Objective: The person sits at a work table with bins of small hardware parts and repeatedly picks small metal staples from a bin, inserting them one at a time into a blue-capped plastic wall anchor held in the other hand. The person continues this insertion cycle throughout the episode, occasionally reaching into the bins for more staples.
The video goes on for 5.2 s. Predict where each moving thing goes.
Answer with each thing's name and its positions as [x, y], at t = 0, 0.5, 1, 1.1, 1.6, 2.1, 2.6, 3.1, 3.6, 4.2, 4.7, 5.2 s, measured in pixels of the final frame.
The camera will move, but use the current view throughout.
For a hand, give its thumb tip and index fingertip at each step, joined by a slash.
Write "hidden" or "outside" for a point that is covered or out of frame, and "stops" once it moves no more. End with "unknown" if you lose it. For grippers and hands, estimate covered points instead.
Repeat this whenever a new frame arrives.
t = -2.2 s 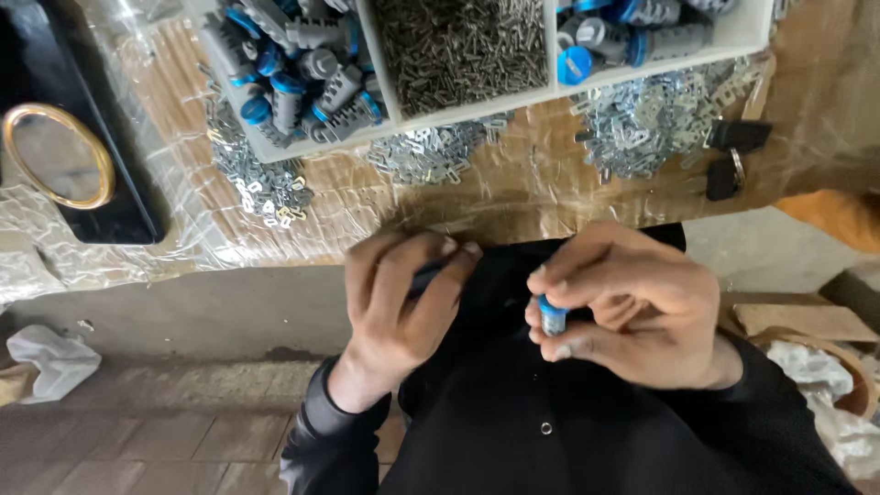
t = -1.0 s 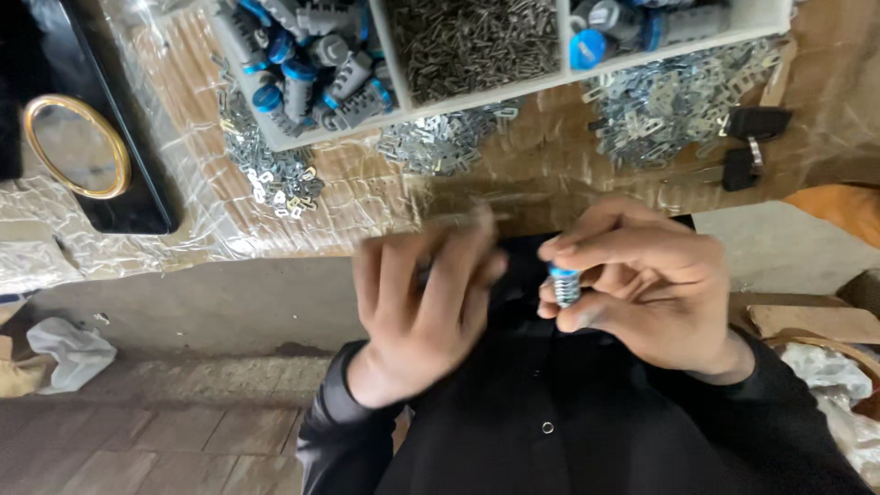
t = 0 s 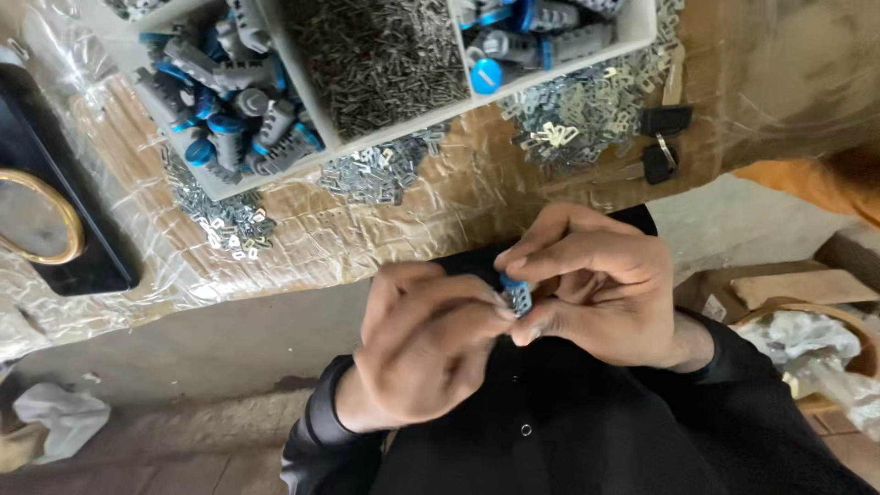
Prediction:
blue-capped grey slotted cylinder: [517, 293] [637, 311] [605, 269] [510, 293] [480, 328] hidden hidden hidden hidden hidden hidden hidden
black-headed keys on a ring: [664, 140] [664, 140] [436, 345] [456, 354] [456, 377] hidden hidden hidden hidden hidden hidden hidden
left hand: [500, 305]/[492, 305] [618, 320]/[605, 265] [504, 362]/[484, 343] [472, 342]/[448, 325] [459, 367]/[472, 341] outside outside outside outside outside [379, 1]/outside [384, 15]/[355, 3]
right hand: [526, 315]/[518, 262] [643, 333]/[627, 280] [614, 269]/[608, 245] [538, 297]/[524, 269] [496, 329]/[496, 305] outside outside outside outside outside [438, 10]/outside outside

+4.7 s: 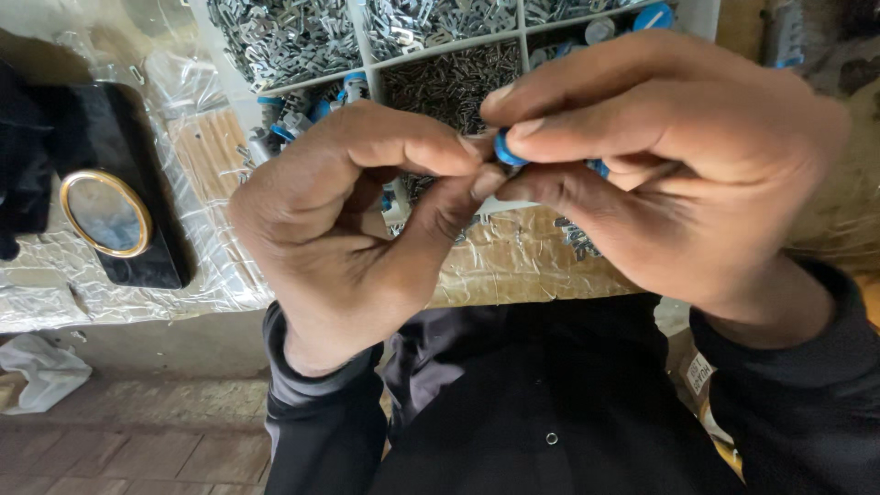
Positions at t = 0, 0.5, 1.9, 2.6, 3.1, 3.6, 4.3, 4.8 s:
blue-capped grey slotted cylinder: [509, 151] [524, 136] [543, 94] [537, 120] [541, 141] [555, 84] [542, 150] [778, 318]
left hand: [476, 158]/[457, 157] [477, 168]/[459, 162] [480, 123]/[472, 83] [492, 149]/[448, 137] [494, 165]/[461, 162] [518, 116]/[496, 109] [481, 190]/[432, 174] [748, 246]/[768, 236]
right hand: [519, 165]/[523, 132] [529, 148]/[539, 92] [554, 136]/[582, 60] [544, 141]/[571, 83] [548, 177]/[584, 119] [556, 142]/[597, 82] [527, 168]/[568, 109] [746, 341]/[810, 294]

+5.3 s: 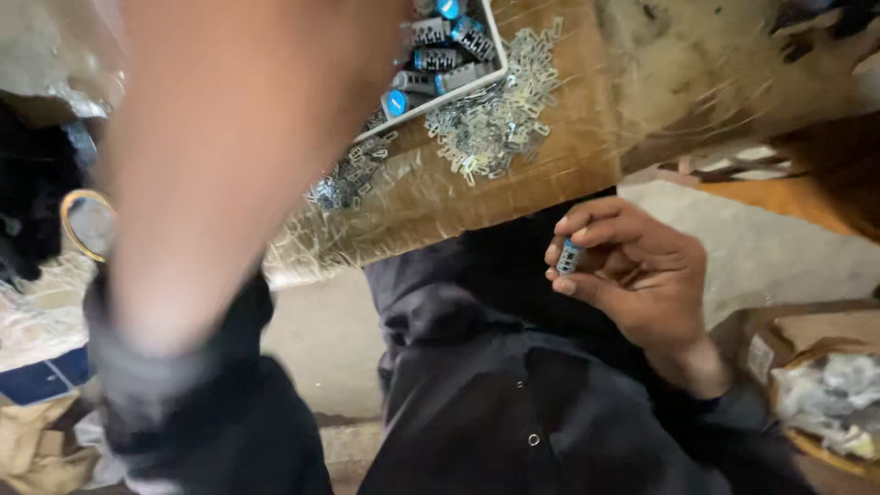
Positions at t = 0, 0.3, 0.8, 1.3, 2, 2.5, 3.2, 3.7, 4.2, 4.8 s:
blue-capped grey slotted cylinder: [569, 256] [607, 199] [627, 148] [548, 261] [584, 258] [579, 268] [454, 283] [399, 295] [393, 292] [426, 270]
black-headed keys on a ring: hidden [430, 314] [560, 145] stops
left hand: [377, 55]/outside [407, 320]/[410, 293] [432, 238]/[446, 212] [473, 215]/[440, 162] [456, 160]/[422, 90] [466, 238]/[465, 230] [433, 304]/[434, 286] [330, 252]/[275, 220] [336, 267]/[294, 235] [262, 241]/[254, 235]
right hand: [567, 281]/[583, 244] [589, 222]/[618, 165] [600, 178]/[647, 117] [551, 294]/[565, 249] [568, 288]/[599, 242] [568, 296]/[585, 249] [466, 309]/[453, 268] [409, 316]/[385, 274] [406, 314]/[384, 274] [430, 294]/[417, 243]

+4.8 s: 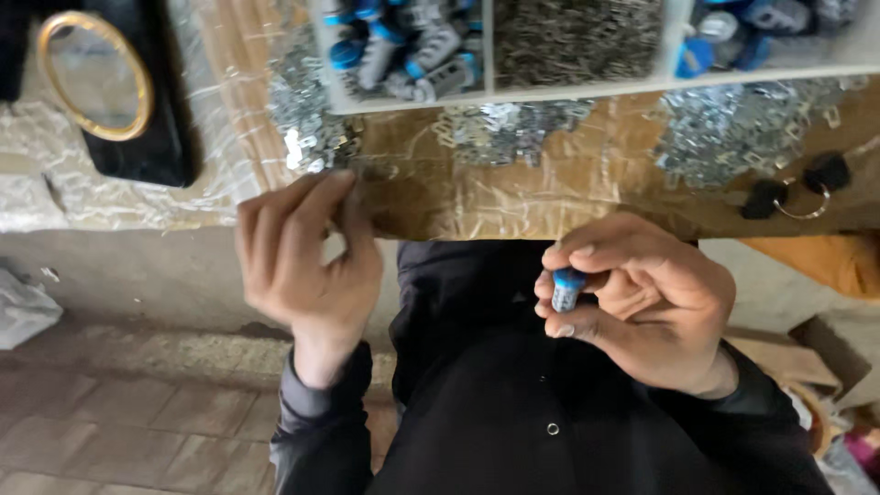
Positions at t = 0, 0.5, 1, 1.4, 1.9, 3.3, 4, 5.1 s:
blue-capped grey slotted cylinder: [567, 289] [580, 290] [505, 275] [486, 289] [504, 302] [669, 327] [544, 337] [596, 284]
left hand: [344, 185]/[344, 179] [574, 287]/[569, 286] [500, 308]/[491, 280] [479, 303]/[466, 292] [485, 312]/[471, 292] [591, 242]/[619, 225] [528, 324]/[543, 286] [505, 268]/[506, 256]
right hand: [558, 316]/[570, 256] [584, 317]/[594, 265] [506, 314]/[509, 265] [493, 325]/[490, 271] [509, 345]/[503, 288] [659, 349]/[680, 302] [555, 352]/[559, 305] [593, 314]/[609, 259]

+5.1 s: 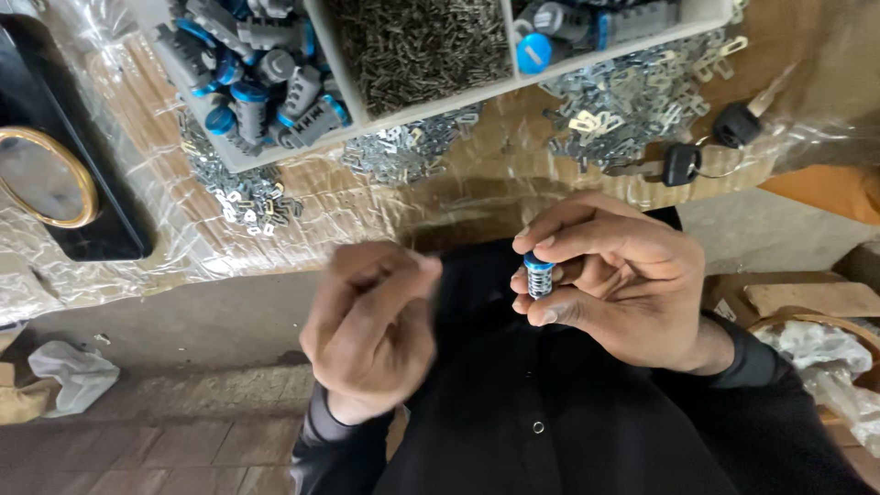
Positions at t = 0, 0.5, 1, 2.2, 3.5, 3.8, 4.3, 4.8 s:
blue-capped grey slotted cylinder: [539, 275] [507, 287] [560, 288] [740, 246] hidden hidden hidden hidden
black-headed keys on a ring: [711, 148] [711, 148] [711, 148] [477, 340] hidden hidden hidden hidden
left hand: [448, 275]/[436, 266] [496, 318]/[493, 305] [456, 253]/[452, 237] [613, 282]/[602, 261] outside outside outside outside
right hand: [543, 304]/[545, 248] [518, 311]/[509, 262] [565, 317]/[564, 258] [742, 255]/[746, 217] outside outside outside outside

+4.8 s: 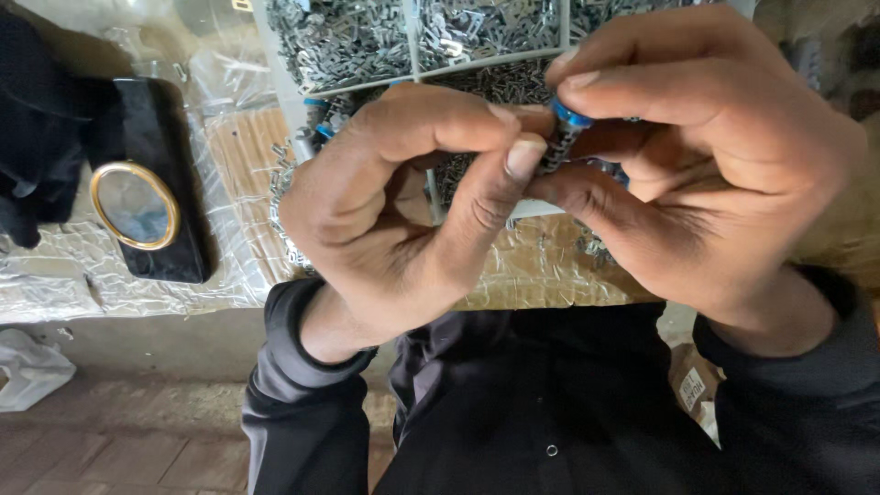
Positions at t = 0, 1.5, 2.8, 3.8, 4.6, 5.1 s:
blue-capped grey slotted cylinder: [564, 132] [556, 138] [557, 116] [564, 144] [566, 147] [584, 82]
left hand: [507, 157]/[485, 137] [519, 156]/[470, 133] [535, 150]/[520, 114] [542, 170]/[522, 140] [551, 171]/[520, 143] [505, 137]/[513, 107]
right hand: [549, 169]/[579, 79] [563, 165]/[577, 118] [559, 132]/[566, 71] [572, 177]/[600, 117] [555, 172]/[591, 105] [577, 136]/[606, 90]

